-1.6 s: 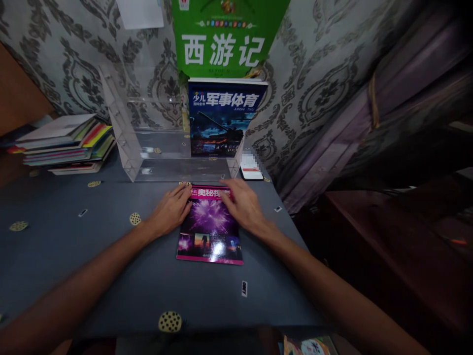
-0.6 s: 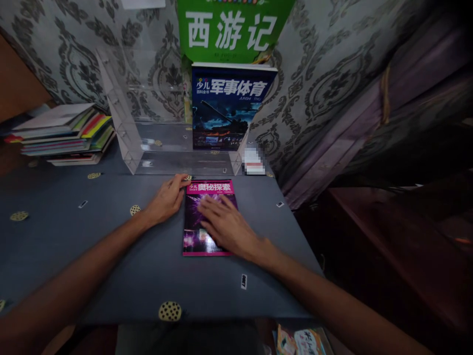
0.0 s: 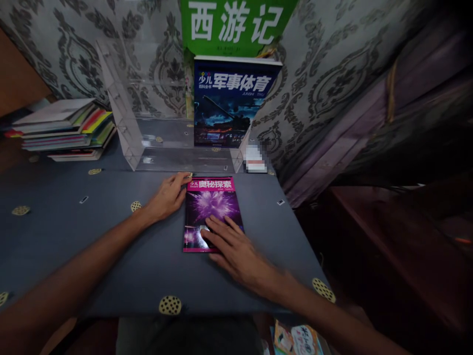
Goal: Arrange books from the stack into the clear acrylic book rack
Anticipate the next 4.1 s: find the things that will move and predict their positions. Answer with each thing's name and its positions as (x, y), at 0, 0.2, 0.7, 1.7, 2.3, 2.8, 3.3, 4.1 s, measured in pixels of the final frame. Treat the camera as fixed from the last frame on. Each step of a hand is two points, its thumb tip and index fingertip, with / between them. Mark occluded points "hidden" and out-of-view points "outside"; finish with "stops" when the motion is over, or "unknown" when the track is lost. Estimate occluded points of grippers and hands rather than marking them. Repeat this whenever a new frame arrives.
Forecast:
pink and purple book: (213, 212) (213, 211) (214, 212) (215, 210) (207, 206) (204, 199) (172, 220) (175, 214)
left hand: (186, 189)/(192, 177) (185, 188)/(193, 177) (186, 189)/(192, 179) (191, 183)/(190, 176) (189, 175)/(192, 173) (187, 170)/(188, 169) (189, 181)/(189, 180) (215, 222)/(210, 217)
right hand: (208, 254)/(198, 234) (221, 246)/(211, 225) (224, 204)/(218, 190) (232, 194)/(227, 184) (228, 192)/(222, 191) (223, 213)/(218, 211) (222, 202)/(219, 197) (229, 199)/(221, 195)

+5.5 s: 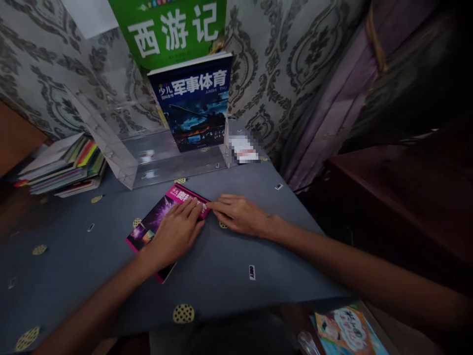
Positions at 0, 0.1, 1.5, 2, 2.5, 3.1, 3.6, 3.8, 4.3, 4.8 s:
pink and purple book: (169, 226) (168, 224) (170, 219) (170, 219) (174, 219) (177, 219) (182, 186) (189, 167) (194, 128) (179, 62)
left hand: (202, 221)/(205, 206) (199, 216)/(202, 201) (173, 261)/(182, 249) (171, 263)/(181, 251) (162, 216)/(160, 200) (165, 198)/(167, 195) (157, 166)/(161, 161) (164, 145)/(168, 141) (165, 107)/(164, 106) (147, 51)/(145, 48)
right hand: (214, 211)/(207, 213) (212, 205)/(203, 207) (191, 241)/(175, 233) (190, 256)/(168, 253) (181, 248)/(176, 227) (185, 220)/(196, 186) (204, 180)/(196, 180) (211, 157)/(209, 165) (216, 115)/(212, 120) (217, 59)/(212, 60)

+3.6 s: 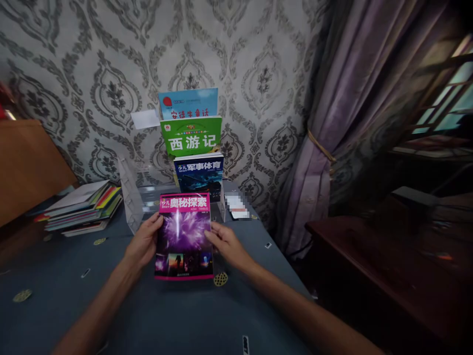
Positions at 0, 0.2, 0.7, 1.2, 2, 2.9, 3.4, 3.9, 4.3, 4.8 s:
pink and purple book: (185, 235) (192, 220) (199, 192) (195, 157) (198, 167) (199, 171) (199, 173) (202, 177) (200, 182) (201, 182)
left hand: (169, 216)/(171, 212) (177, 202)/(179, 198) (182, 178)/(181, 176) (179, 152)/(177, 148) (182, 168)/(179, 166) (183, 175)/(177, 171) (182, 178)/(177, 172) (184, 181)/(182, 181) (183, 189)/(179, 186) (184, 189)/(179, 186)
right hand: (202, 231)/(196, 231) (209, 214)/(207, 219) (214, 186)/(211, 187) (216, 159)/(213, 157) (220, 167)/(216, 164) (220, 168)/(215, 167) (219, 171)/(214, 170) (221, 179)/(219, 179) (222, 181)/(220, 176) (221, 179)/(216, 178)

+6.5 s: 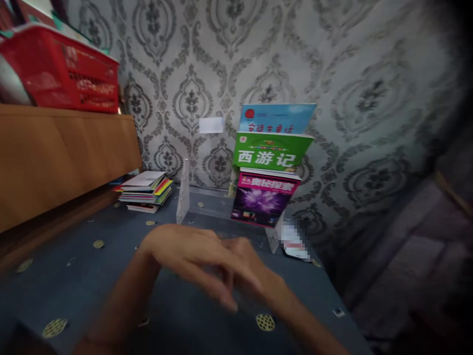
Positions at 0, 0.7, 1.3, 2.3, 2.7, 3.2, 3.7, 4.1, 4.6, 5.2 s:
thin white booklet: (146, 178) (144, 179) (140, 184) (189, 305) (199, 305) (242, 308) (247, 308) (251, 315) (252, 316) (246, 313)
left hand: (229, 296)/(255, 287) (157, 187)/(148, 185) (137, 203)/(141, 203) (180, 279)/(182, 257) (191, 281)/(194, 260) (233, 284)/(237, 266) (236, 285)/(241, 273) (238, 291)/(239, 277) (243, 297)/(245, 285) (217, 283)/(224, 273)
right hand: (214, 256)/(222, 273) (192, 287)/(194, 292) (192, 288)/(195, 293) (199, 272)/(192, 269) (197, 315)/(196, 283) (244, 318)/(238, 283) (248, 315)/(244, 281) (266, 299)/(257, 276) (268, 297)/(261, 276) (256, 296)/(249, 278)

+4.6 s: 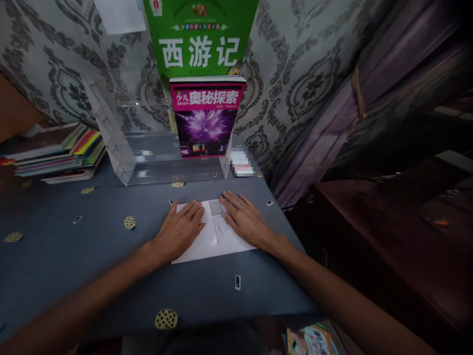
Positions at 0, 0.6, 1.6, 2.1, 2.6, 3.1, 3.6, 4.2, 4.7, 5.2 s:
thin white booklet: (211, 230) (205, 230) (208, 230) (209, 229) (211, 227) (211, 227) (208, 226) (237, 237) (212, 207) (212, 223)
left hand: (202, 221)/(204, 211) (177, 219)/(184, 209) (177, 221)/(181, 207) (232, 218)/(241, 211) (240, 256)/(262, 249) (219, 254)/(240, 238) (205, 253)/(234, 236) (228, 245)/(241, 245) (201, 189)/(203, 182) (183, 198)/(185, 189)
right hand: (223, 212)/(217, 199) (212, 216)/(207, 204) (230, 207)/(220, 203) (243, 196)/(232, 187) (242, 197)/(232, 190) (240, 202)/(229, 196) (237, 205)/(230, 202) (256, 191)/(231, 209) (244, 216)/(229, 207) (231, 226)/(223, 207)

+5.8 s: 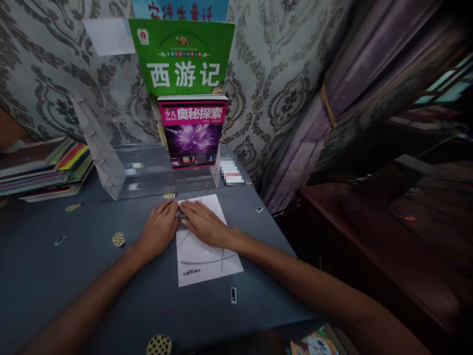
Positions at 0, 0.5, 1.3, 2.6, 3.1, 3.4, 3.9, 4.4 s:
left hand: (176, 216)/(181, 205) (177, 216)/(181, 208) (209, 232)/(222, 229) (187, 228)/(177, 219) (181, 231)/(181, 224) (181, 232)/(179, 227) (181, 232)/(179, 228) (196, 261)/(194, 243)
right hand: (182, 221)/(177, 209) (216, 202)/(207, 197) (217, 201)/(207, 195) (202, 203)/(192, 198) (176, 220)/(166, 211) (214, 224)/(206, 211) (250, 248)/(234, 233) (240, 248)/(227, 243)

